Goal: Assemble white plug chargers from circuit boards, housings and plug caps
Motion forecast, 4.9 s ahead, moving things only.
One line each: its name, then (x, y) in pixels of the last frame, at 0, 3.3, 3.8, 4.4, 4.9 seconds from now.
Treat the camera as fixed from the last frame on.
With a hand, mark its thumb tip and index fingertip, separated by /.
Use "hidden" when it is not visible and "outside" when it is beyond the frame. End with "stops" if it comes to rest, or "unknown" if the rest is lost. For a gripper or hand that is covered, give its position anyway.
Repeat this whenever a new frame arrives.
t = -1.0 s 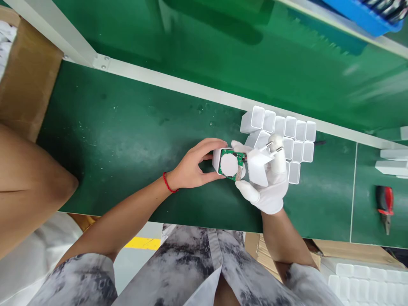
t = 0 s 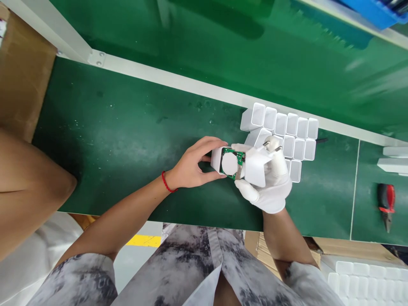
circuit board with white plug cap: (241, 163) (238, 165) (238, 165) (238, 165) (227, 160)
right hand: (232, 186)/(265, 139) (232, 180)/(257, 148) unknown

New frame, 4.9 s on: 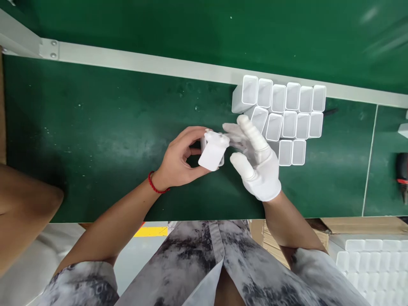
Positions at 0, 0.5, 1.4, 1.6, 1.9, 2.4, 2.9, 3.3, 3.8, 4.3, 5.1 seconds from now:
white charger housing: (207, 146) (220, 148) (227, 153) (226, 154) (225, 154) (226, 151) (226, 153) (234, 166) (229, 179) hidden (371, 26)
circuit board with white plug cap: (214, 151) (200, 159) (206, 160) (207, 161) (205, 162) (207, 158) (208, 146) (215, 165) (257, 166) hidden outside
left hand: (219, 170)/(215, 135) (220, 182)/(212, 133) unknown
right hand: (230, 156)/(237, 109) (208, 166)/(207, 125) (213, 166)/(201, 137) (210, 166)/(200, 144) (212, 167)/(201, 144) (214, 162)/(203, 139) (215, 162)/(201, 132) (213, 159)/(193, 149) (217, 160)/(213, 131) (262, 132)/(236, 124) (341, 42)/(346, 40)

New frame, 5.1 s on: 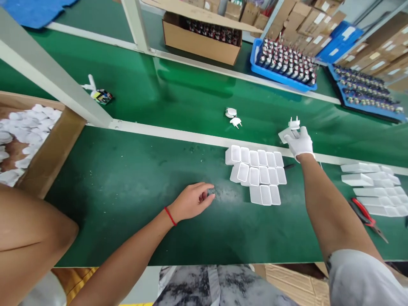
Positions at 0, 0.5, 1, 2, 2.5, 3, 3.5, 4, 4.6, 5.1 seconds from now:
white charger housing: (286, 136) (326, 151) (326, 151) (326, 151) (326, 151) (326, 151) (326, 151) (326, 151) (326, 151) hidden
circuit board with white plug cap: (294, 125) (340, 142) (340, 142) (340, 142) (340, 142) (340, 142) (340, 142) (340, 142) hidden hidden
white charger housing: (240, 173) (240, 173) (235, 174) (209, 181) (212, 195) (216, 197) (217, 196) (211, 194) (216, 195) (216, 198)
circuit board with white plug cap: (99, 94) (99, 94) (99, 94) (99, 94) (99, 94) (99, 94) (193, 113) (199, 123) (247, 194) (236, 200)
left hand: (213, 194)/(215, 190) (219, 195)/(217, 186) (234, 185)/(234, 183) (211, 193)/(207, 172) (211, 218)/(215, 183) (214, 209)/(217, 188) (217, 211)/(215, 185) (214, 207)/(214, 183) (220, 205)/(221, 184) (222, 208)/(224, 183)
right hand: (283, 131)/(286, 130) (290, 164)/(287, 160) (289, 165)/(286, 161) (287, 166)/(285, 162) (287, 167)/(283, 163) unknown

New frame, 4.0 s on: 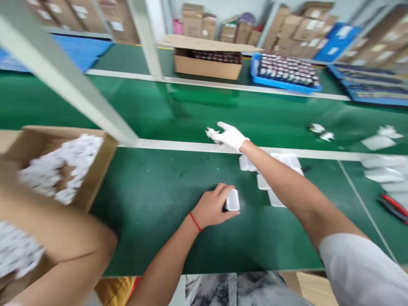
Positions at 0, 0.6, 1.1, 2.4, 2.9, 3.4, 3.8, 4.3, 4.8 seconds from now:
circuit board with white plug cap: (214, 134) (280, 201) (264, 202) (259, 202) (258, 203) (257, 204) (258, 205) (257, 205) (247, 202)
left hand: (238, 213)/(235, 190) (245, 211)/(243, 189) (248, 213)/(246, 188) (245, 212)/(247, 190) stops
right hand: (210, 135)/(215, 124) (271, 215)/(286, 166) (256, 222)/(281, 179) (250, 217)/(269, 183) (251, 217)/(275, 189) (247, 219)/(267, 190) (250, 220)/(275, 192) (248, 223)/(265, 188) unknown

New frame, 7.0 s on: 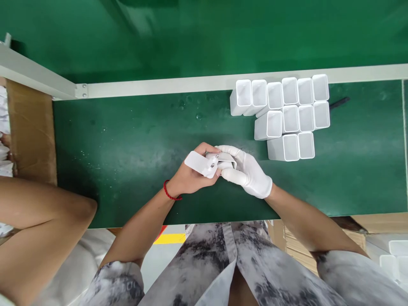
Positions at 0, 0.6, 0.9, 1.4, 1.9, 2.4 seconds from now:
white charger housing: (224, 162) (226, 160) (230, 169) (222, 161) (241, 155) (235, 158)
circuit board with white plug cap: (203, 165) (206, 167) (213, 164) (216, 151) (249, 124) (244, 127)
left hand: (225, 172)/(219, 155) (224, 172)/(223, 154) (223, 176)/(225, 160) (221, 163)/(217, 157) (209, 150)/(215, 145) (214, 160)/(217, 156)
right hand: (219, 172)/(214, 151) (217, 167)/(205, 150) (218, 167)/(219, 172) (222, 169)/(216, 141) (247, 140)/(227, 131) (240, 144)/(224, 133)

